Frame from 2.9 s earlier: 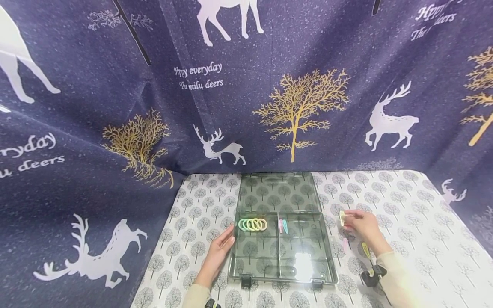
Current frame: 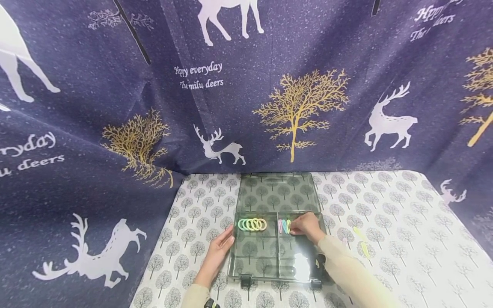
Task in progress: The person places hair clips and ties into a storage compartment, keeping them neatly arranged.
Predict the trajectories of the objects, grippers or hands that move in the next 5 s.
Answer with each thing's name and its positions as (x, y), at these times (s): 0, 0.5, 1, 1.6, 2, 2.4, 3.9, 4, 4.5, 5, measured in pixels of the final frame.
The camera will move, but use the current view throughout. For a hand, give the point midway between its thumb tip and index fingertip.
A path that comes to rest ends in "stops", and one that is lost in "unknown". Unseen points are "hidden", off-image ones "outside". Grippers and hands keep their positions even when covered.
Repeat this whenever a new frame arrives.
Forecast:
yellow hair clip: (359, 233) (359, 233) (359, 233) (359, 233) (359, 233) (357, 231) (333, 211) (326, 210) (299, 215) (293, 223)
right hand: (290, 227) (290, 226) (300, 221) (339, 213) (358, 224) (359, 231) (335, 210) (329, 209) (300, 214) (294, 224)

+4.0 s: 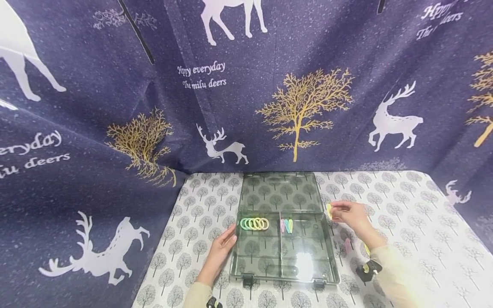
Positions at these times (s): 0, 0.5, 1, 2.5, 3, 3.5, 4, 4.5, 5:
yellow hair clip: (329, 210) (301, 214) (296, 223) stops
right hand: (332, 210) (303, 214) (296, 224) (297, 227) (297, 226) (301, 219) (337, 215) (364, 236) (371, 249)

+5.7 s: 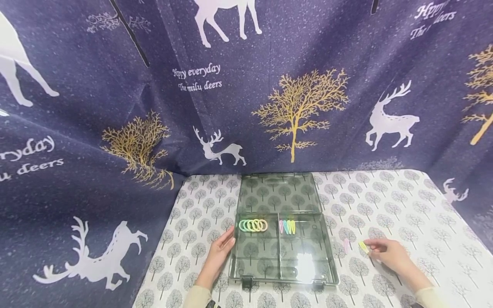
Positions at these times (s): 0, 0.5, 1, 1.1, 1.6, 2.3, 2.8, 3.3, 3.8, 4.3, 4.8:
yellow hair clip: (364, 247) (363, 247) (358, 233) (356, 229) (333, 218) (296, 223) (290, 228) (289, 234) (288, 240) (285, 241) (282, 241)
right hand: (368, 250) (367, 250) (361, 235) (359, 232) (335, 219) (296, 225) (290, 231) (290, 237) (289, 243) (286, 245) (283, 244)

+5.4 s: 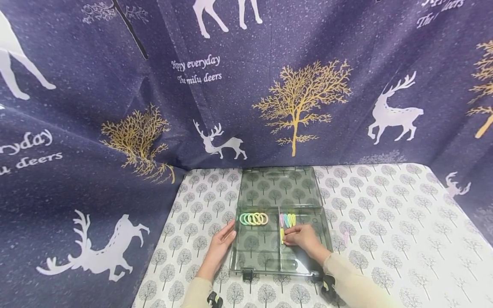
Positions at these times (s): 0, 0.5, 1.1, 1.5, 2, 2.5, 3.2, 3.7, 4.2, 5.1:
pink hair clip: (347, 238) (347, 238) (347, 238) (347, 238) (346, 238) (349, 235) (341, 229) (307, 231) (293, 232) (288, 234)
right hand: (284, 238) (289, 231) (342, 219) (350, 232) (347, 241) (348, 235) (339, 224) (307, 231) (293, 231) (288, 235)

